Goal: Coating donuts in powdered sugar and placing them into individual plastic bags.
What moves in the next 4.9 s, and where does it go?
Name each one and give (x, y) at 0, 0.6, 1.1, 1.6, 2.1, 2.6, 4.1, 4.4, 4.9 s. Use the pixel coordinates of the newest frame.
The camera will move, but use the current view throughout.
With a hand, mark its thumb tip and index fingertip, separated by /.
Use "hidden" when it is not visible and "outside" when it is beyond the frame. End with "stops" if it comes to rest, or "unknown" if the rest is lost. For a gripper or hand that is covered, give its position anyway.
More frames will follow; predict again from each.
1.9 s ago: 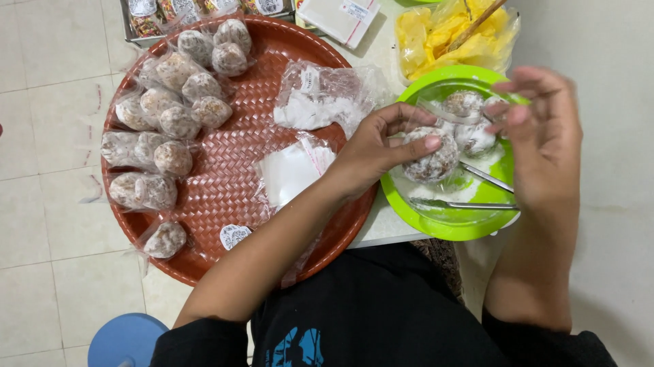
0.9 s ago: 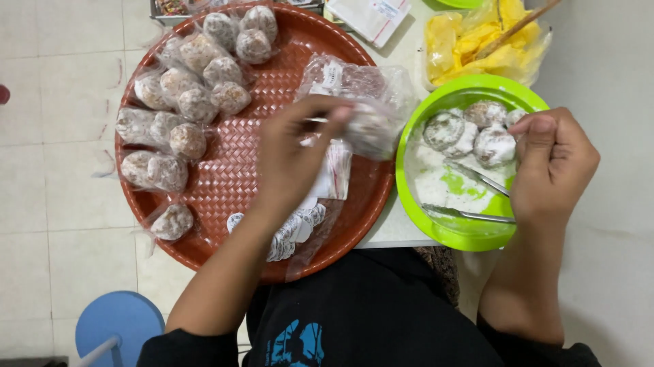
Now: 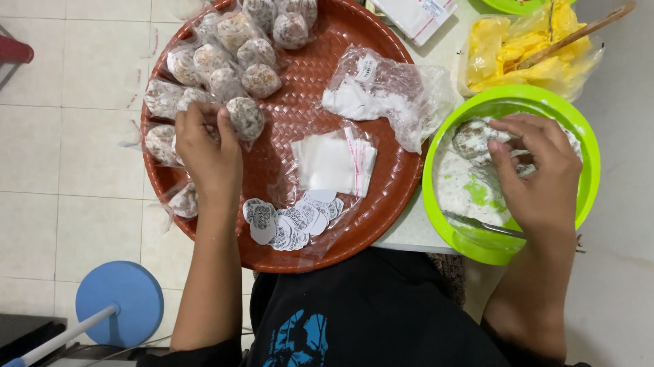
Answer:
empty clear plastic bag: hidden hidden hidden hidden (338, 164) (340, 155) (472, 142) (472, 158) (475, 156)
left hand: (219, 110)/(219, 115) (209, 114)/(206, 126) (205, 116)/(184, 104) (336, 158)/(325, 133) (328, 144)/(322, 139) (329, 127)/(336, 126) (425, 137)/(438, 127) (442, 155)/(457, 141) (427, 141)/(440, 132)
right hand: (494, 141)/(493, 126) (516, 132)/(508, 144) (517, 136)/(518, 153) (533, 135)/(520, 139) (513, 136)/(518, 127) (520, 132)/(507, 146) (462, 146)/(459, 148) (447, 153)/(446, 154) (442, 159)/(443, 143)

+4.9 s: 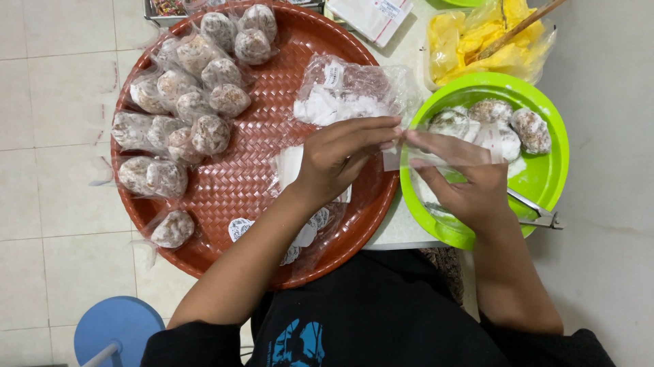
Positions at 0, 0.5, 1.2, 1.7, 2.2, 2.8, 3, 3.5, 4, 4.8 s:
empty clear plastic bag: (439, 151) (420, 162) (421, 157) (416, 156) (413, 159) (415, 155) (414, 153) (392, 124) (385, 114) (385, 113)
metal tongs: (514, 208) (514, 208) (514, 208) (514, 208) (514, 208) (514, 208) (514, 208) (514, 208) (479, 201) (457, 178)
left hand: (392, 142)/(402, 133) (378, 125)/(387, 98) (369, 160)/(391, 112) (367, 148)/(394, 105) (369, 147)/(394, 101) (397, 156)/(406, 133) (397, 153)/(403, 139) (363, 119)/(367, 114) (352, 110)/(359, 103) (352, 111)/(359, 103)
right hand: (409, 158)/(408, 142) (409, 156)/(395, 144) (399, 168)/(386, 151) (398, 171)/(381, 147) (394, 172)/(372, 156) (394, 175)/(382, 166) (394, 174)/(381, 164) (500, 143)/(493, 145) (474, 224)/(492, 174) (464, 189)/(457, 151)

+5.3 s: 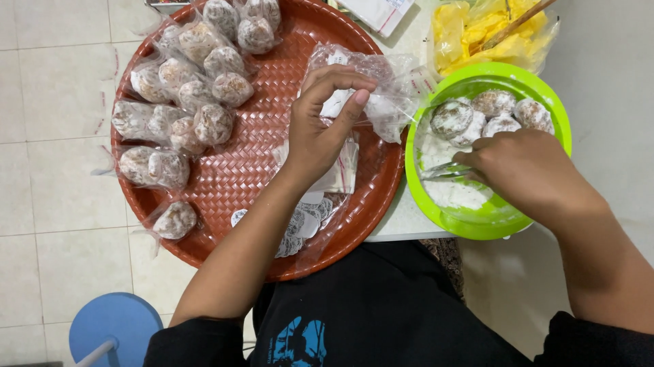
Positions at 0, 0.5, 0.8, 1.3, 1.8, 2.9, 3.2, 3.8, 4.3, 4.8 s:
metal tongs: (457, 169) (494, 118) (500, 125) (484, 158) (501, 177) (497, 164) (492, 175) (490, 174) (491, 165) (508, 184)
sugar-dusted round donut: (452, 119) (452, 119) (452, 119) (441, 157) (443, 162) (450, 152) (447, 165) (447, 169) (445, 150) (436, 160)
right hand: (473, 172)/(468, 165) (508, 138)/(517, 111) (502, 153)/(522, 116) (491, 183)/(491, 138) (500, 200)/(520, 162) (503, 183)/(505, 151) (502, 194)/(504, 160) (494, 195)/(499, 160) (496, 178)/(501, 147) (510, 206)/(517, 164)

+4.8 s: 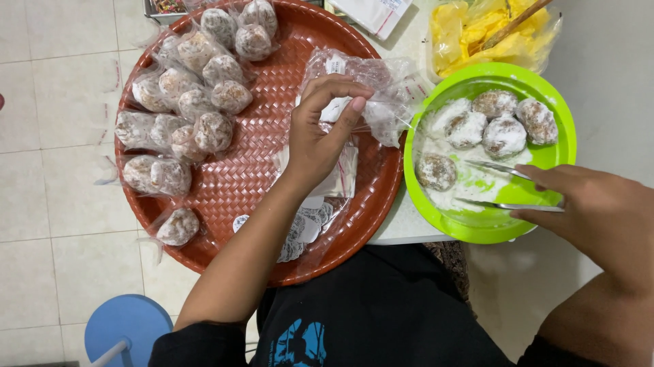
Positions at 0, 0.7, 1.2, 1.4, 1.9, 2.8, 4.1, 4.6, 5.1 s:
metal tongs: (511, 190) (492, 192) (491, 181) (488, 171) (484, 175) (481, 164) (486, 179) stops
right hand: (515, 210)/(522, 166) (504, 211)/(499, 181) (505, 192)/(495, 172) (498, 188)/(494, 157) (494, 193)/(490, 158) (492, 173)/(485, 153) (484, 202)/(494, 157) (489, 192)/(497, 166) (493, 193)/(486, 176)

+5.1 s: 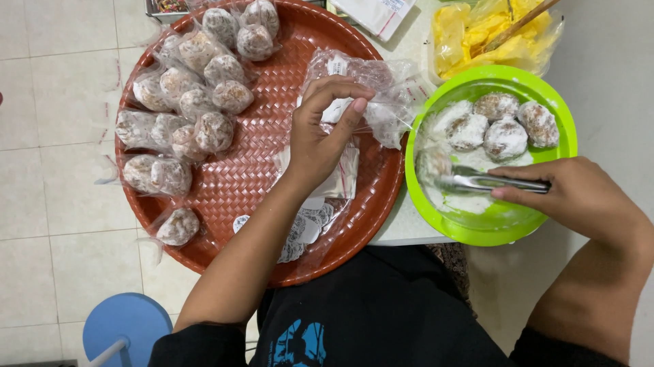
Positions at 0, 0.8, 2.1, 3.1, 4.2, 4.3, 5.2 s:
sugar-dusted round donut: (433, 165) (429, 173) (447, 169) (446, 168) (441, 158) (434, 165) (437, 162)
right hand: (494, 196)/(487, 179) (490, 207)/(490, 168) (502, 196)/(498, 165) (507, 201)/(509, 164) (495, 194)/(497, 158) stops

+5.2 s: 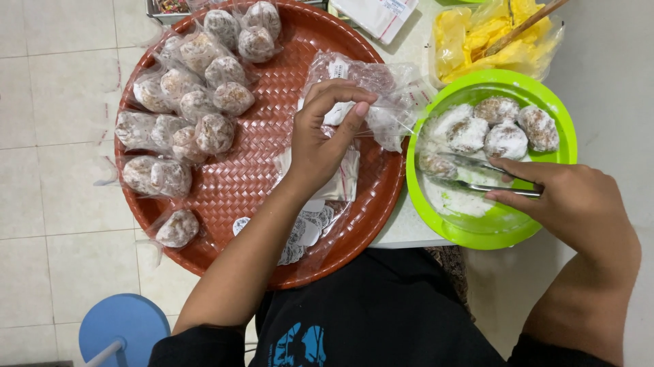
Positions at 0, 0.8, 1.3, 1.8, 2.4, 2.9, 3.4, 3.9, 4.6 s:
metal tongs: (486, 176) (487, 177) (499, 174) (489, 177) (487, 174) (490, 175) (516, 168) (486, 193) (502, 176)
sugar-dusted round donut: (437, 165) (442, 159) (455, 154) (446, 163) (440, 154) (436, 156) (461, 136) (431, 166) (455, 152)
left hand: (364, 107)/(370, 100) (364, 107)/(370, 100) (364, 107)/(370, 100) (366, 108)/(372, 101) (367, 108)/(373, 103) (369, 109)/(375, 103) (377, 115)/(380, 107) (378, 116)/(381, 107) (355, 181)/(350, 151)
right hand: (494, 197)/(495, 161) (492, 196)/(495, 157) (505, 188)/(509, 154) (493, 194)/(494, 164) (497, 189)/(500, 157) (497, 190)/(498, 158) (520, 189)/(532, 155) (494, 205)/(503, 175) (510, 197)/(521, 169)

